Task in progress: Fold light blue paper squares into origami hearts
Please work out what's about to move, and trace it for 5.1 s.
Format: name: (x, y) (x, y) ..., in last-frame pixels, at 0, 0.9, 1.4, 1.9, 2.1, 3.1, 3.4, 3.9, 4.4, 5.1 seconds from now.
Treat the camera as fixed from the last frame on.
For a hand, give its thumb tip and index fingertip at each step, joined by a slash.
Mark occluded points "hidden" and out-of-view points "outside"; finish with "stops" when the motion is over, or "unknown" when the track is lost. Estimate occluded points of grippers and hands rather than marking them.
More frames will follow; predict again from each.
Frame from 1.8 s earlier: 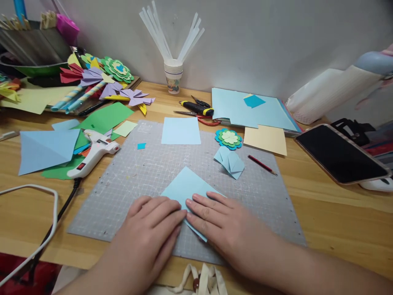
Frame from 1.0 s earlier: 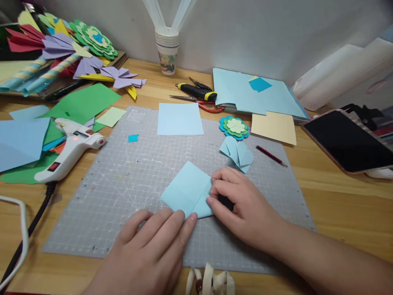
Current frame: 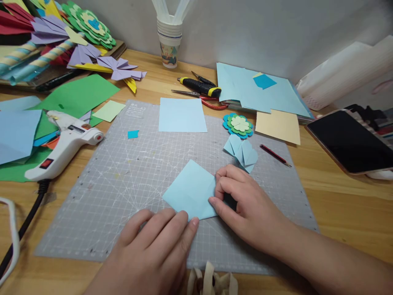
light blue origami paper: (192, 193) (191, 194) (191, 193) (191, 193) (191, 193) (200, 191) (201, 193) (201, 194) (213, 203) (186, 202)
left hand: (187, 248)/(197, 228) (187, 244)/(200, 221) (187, 243)/(200, 221) (185, 246)/(198, 224) (186, 245)/(200, 222) (215, 249)/(213, 220) (190, 249)/(194, 229) (182, 224)/(195, 206) (190, 224)/(203, 220) (172, 232)/(194, 226)
right hand: (215, 195)/(222, 205) (215, 195)/(220, 204) (215, 195)/(220, 204) (215, 195)/(220, 205) (215, 195)/(219, 202) (244, 237)/(228, 210) (236, 222)/(234, 219) (225, 206)/(216, 196) (243, 228)/(237, 224) (231, 224)/(200, 219)

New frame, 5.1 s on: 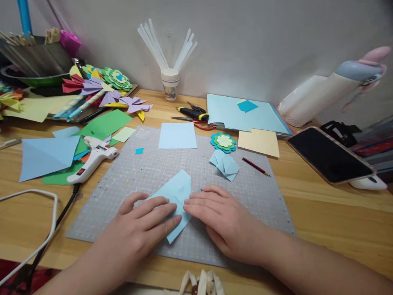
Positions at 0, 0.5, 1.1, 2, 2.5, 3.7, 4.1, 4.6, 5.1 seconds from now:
left hand: (163, 223)/(181, 221) (165, 230)/(178, 230) (174, 206)/(165, 212) (176, 215)/(172, 221) (168, 228)/(187, 230) (175, 203)/(165, 205) (173, 199)/(164, 204) (173, 200)/(165, 200) (173, 200)/(174, 202)
right hand: (207, 218)/(184, 213) (200, 239)/(186, 243) (204, 229)/(188, 231) (201, 231)/(186, 226) (202, 228)/(189, 229) (201, 238)/(181, 223) (199, 239)/(181, 223) (198, 241)/(179, 223) (200, 236)/(189, 234)

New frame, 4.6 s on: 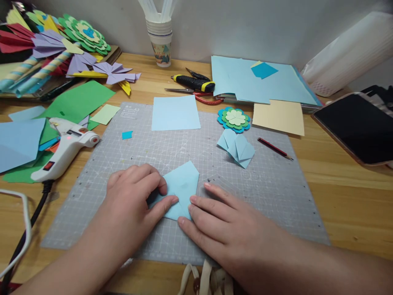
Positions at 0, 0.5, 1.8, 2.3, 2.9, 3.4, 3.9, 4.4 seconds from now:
light blue origami paper: (180, 191) (181, 192) (178, 194) (185, 206) (194, 176) (227, 231) (201, 195) (193, 209)
left hand: (173, 195)/(163, 196) (172, 196)/(173, 198) (161, 212)/(166, 198) (183, 207)/(181, 195) (199, 174)/(187, 179) (212, 201)/(204, 192) (190, 208)/(191, 218) (182, 234)/(191, 223)
right hand: (206, 247)/(181, 224) (208, 242)/(194, 235) (207, 237)/(186, 233) (221, 201)/(212, 196) (222, 210)/(225, 183) (233, 199)/(236, 213) (220, 205)/(212, 210) (210, 229)/(199, 230)

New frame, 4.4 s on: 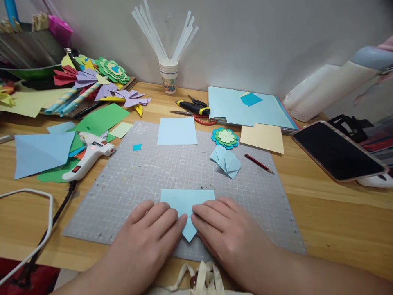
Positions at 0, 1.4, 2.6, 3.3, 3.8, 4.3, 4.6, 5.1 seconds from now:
light blue origami paper: (188, 209) (185, 201) (188, 201) (190, 201) (189, 201) (190, 200) (191, 201) (193, 199)
left hand: (178, 228)/(186, 221) (179, 206)/(174, 214) (173, 204)/(192, 199) (164, 200)/(191, 200) (162, 199)/(189, 199) (160, 198)/(188, 198) (180, 209)/(189, 199) (184, 198)/(186, 197)
right hand: (200, 225)/(192, 227) (199, 206)/(202, 214) (198, 197)/(205, 207) (187, 234)/(180, 211) (170, 252)/(168, 223) (206, 232)/(199, 212) (222, 221)/(222, 236) (205, 202)/(206, 210)

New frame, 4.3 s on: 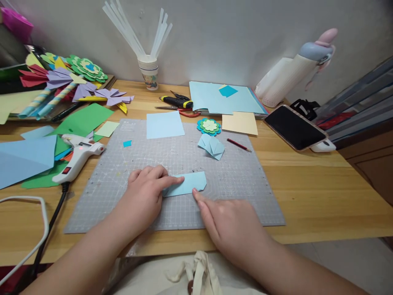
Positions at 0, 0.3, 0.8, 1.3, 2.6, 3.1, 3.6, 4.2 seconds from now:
light blue origami paper: (183, 184) (184, 183) (186, 180) (181, 175) (181, 180) (182, 181) (184, 185) (181, 175)
left hand: (155, 186)/(181, 182) (175, 192)/(182, 183) (178, 179)/(179, 179) (176, 160)/(176, 167) (181, 167)/(174, 178) (183, 172)/(177, 176) (184, 172)/(177, 179) (177, 162)/(173, 168)
right hand: (200, 205)/(193, 193) (212, 193)/(214, 207) (196, 180)/(198, 187) (182, 165)/(187, 176) (182, 170)/(185, 181) (184, 172)/(191, 183) (185, 173)/(192, 180) (191, 166)/(195, 173)

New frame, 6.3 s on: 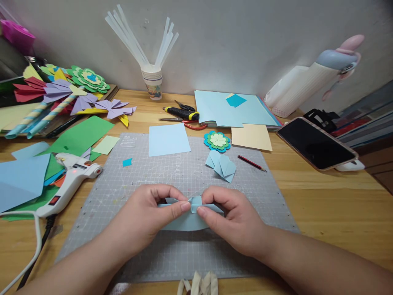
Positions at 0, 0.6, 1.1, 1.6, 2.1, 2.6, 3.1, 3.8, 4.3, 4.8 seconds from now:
light blue origami paper: (190, 216) (190, 227) (187, 234) (190, 230) (197, 198) (214, 200) (217, 200) (217, 204) stops
left hand: (192, 203)/(186, 210) (192, 210)/(185, 218) (191, 203)/(181, 224) (194, 217)/(185, 226) (187, 190)/(181, 199) (195, 196)/(192, 205) (198, 207)/(198, 202) (202, 205)/(195, 206) (200, 205)/(191, 213) (200, 206)/(188, 213)
right hand: (198, 209)/(204, 218) (198, 209)/(204, 217) (197, 212)/(203, 219) (197, 213)/(202, 219) (203, 193)/(203, 187) (197, 199)/(198, 196) (201, 194)/(205, 187) (200, 199)/(201, 195) (198, 203)/(200, 211) (199, 206)/(202, 212)

